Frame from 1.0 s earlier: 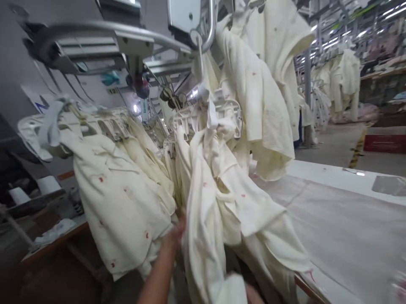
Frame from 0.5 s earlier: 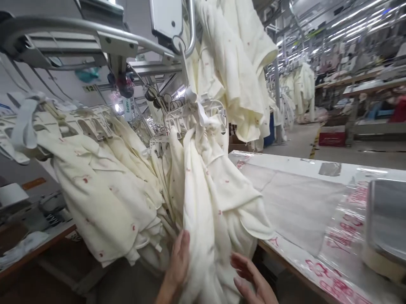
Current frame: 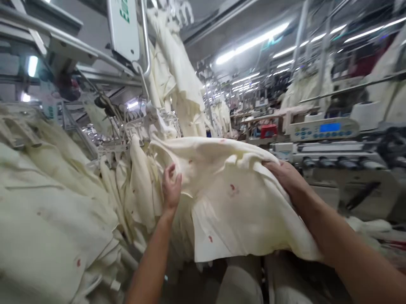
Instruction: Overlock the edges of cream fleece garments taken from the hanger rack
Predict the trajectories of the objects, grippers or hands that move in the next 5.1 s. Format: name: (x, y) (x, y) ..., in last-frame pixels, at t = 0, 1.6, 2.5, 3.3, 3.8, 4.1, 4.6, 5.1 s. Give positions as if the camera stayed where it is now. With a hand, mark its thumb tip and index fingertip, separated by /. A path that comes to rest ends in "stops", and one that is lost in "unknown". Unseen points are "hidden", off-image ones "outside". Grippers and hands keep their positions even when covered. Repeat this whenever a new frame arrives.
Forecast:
cream fleece garment with pink print: (238, 198) (192, 130) (234, 178) (237, 179) (237, 183) (243, 185) (251, 187) (249, 184)
left hand: (181, 172)/(174, 165) (186, 86)/(178, 96) (221, 137)/(254, 141) (217, 141)/(218, 147) (277, 179)/(276, 181) (274, 177)/(275, 180) (274, 174)/(274, 177) (278, 192)/(285, 190)
right hand: (265, 161)/(257, 158) (228, 84)/(229, 84) (264, 132)/(257, 137) (279, 179)/(278, 187) (288, 177)/(285, 180) (294, 177)/(295, 184) (301, 178)/(303, 181) (289, 195)/(282, 199)

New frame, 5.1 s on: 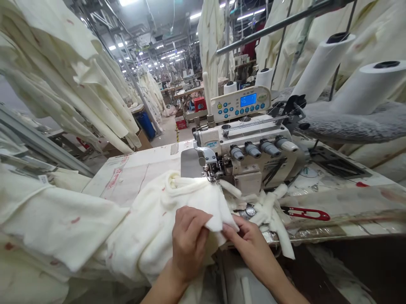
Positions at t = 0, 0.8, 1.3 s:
cream fleece garment with pink print: (166, 224) (167, 222) (176, 211)
left hand: (207, 221)/(215, 218) (208, 194)/(203, 186) (202, 172)/(198, 168)
right hand: (220, 223)/(213, 222) (238, 224)/(227, 224) (233, 204)/(221, 200)

